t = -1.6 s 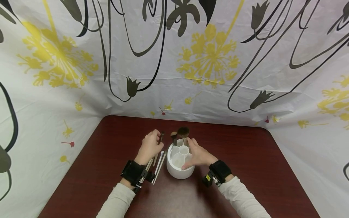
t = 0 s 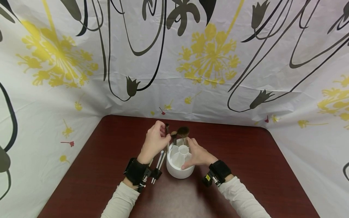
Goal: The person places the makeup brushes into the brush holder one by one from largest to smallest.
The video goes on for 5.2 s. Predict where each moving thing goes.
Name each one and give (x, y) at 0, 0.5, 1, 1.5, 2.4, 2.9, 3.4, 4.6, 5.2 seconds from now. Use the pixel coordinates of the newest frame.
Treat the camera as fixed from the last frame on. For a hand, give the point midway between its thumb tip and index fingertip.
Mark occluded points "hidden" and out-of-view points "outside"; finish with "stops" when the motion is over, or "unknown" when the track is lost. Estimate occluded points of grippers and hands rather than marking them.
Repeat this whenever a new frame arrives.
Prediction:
dark-bristled makeup brush: (168, 139) (170, 140) (170, 142) (171, 144) (173, 147) (173, 148) (176, 145) stops
left hand: (169, 132) (170, 134) (170, 135) (171, 138) (172, 144) (172, 147) (171, 147) (159, 153) (162, 159)

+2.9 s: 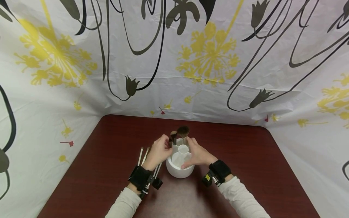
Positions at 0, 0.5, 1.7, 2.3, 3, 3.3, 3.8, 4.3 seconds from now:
white-tipped makeup brush with bluish ferrule: (156, 168) (156, 168) (156, 168) (156, 168) (156, 168) (156, 168) (159, 164) (157, 160)
left hand: (172, 146) (171, 147) (158, 153) (162, 159) (160, 158) (160, 159) (161, 159) (160, 156)
right hand: (185, 152) (186, 151) (191, 156) (193, 155) (188, 154) stops

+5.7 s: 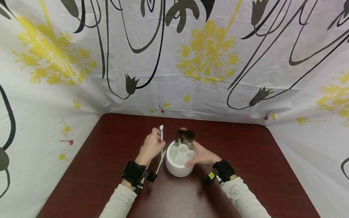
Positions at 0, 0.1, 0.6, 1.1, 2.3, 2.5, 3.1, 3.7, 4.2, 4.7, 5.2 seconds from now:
white-tipped makeup brush with bluish ferrule: (162, 142) (162, 141) (166, 139) (168, 139) (170, 147) stops
left hand: (163, 139) (163, 138) (166, 137) (169, 137) (171, 144) (171, 145) (171, 148) (170, 148) (166, 146) (163, 151) (164, 158)

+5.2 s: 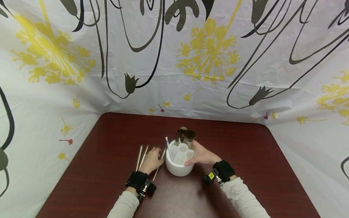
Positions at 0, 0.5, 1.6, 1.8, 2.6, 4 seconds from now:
slim white makeup brush: (159, 165) (159, 164) (158, 157) (158, 155) (158, 146) (169, 140)
left hand: (164, 157) (164, 160) (161, 152) (161, 150) (161, 143) (170, 140)

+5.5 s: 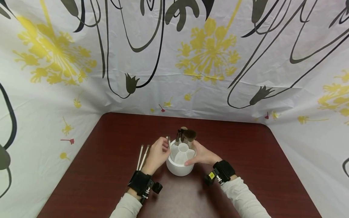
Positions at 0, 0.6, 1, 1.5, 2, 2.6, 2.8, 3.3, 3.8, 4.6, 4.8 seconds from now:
thin cream makeup brush with brown tip: (144, 158) (144, 158) (144, 158) (144, 158) (144, 158) (144, 158) (144, 158) (146, 154) (150, 149) (157, 144) (161, 142)
left hand: (170, 147) (157, 140) (149, 140) (149, 147) (149, 152) (148, 154) (148, 153) (151, 149) (154, 144) (161, 137) (164, 136)

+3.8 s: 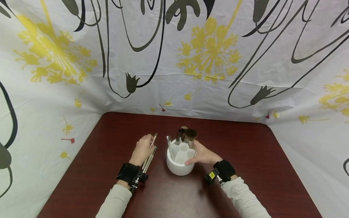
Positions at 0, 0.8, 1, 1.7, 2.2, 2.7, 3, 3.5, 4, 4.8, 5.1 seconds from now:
thin cream makeup brush with brown tip: (151, 148) (157, 144) (161, 142) (170, 142) (171, 145) (170, 147) (171, 148) (172, 143) stops
left hand: (154, 143) (162, 137) (164, 136) (170, 136) (170, 139) (170, 143) (171, 145) (162, 146) (147, 144) (140, 147) (140, 150)

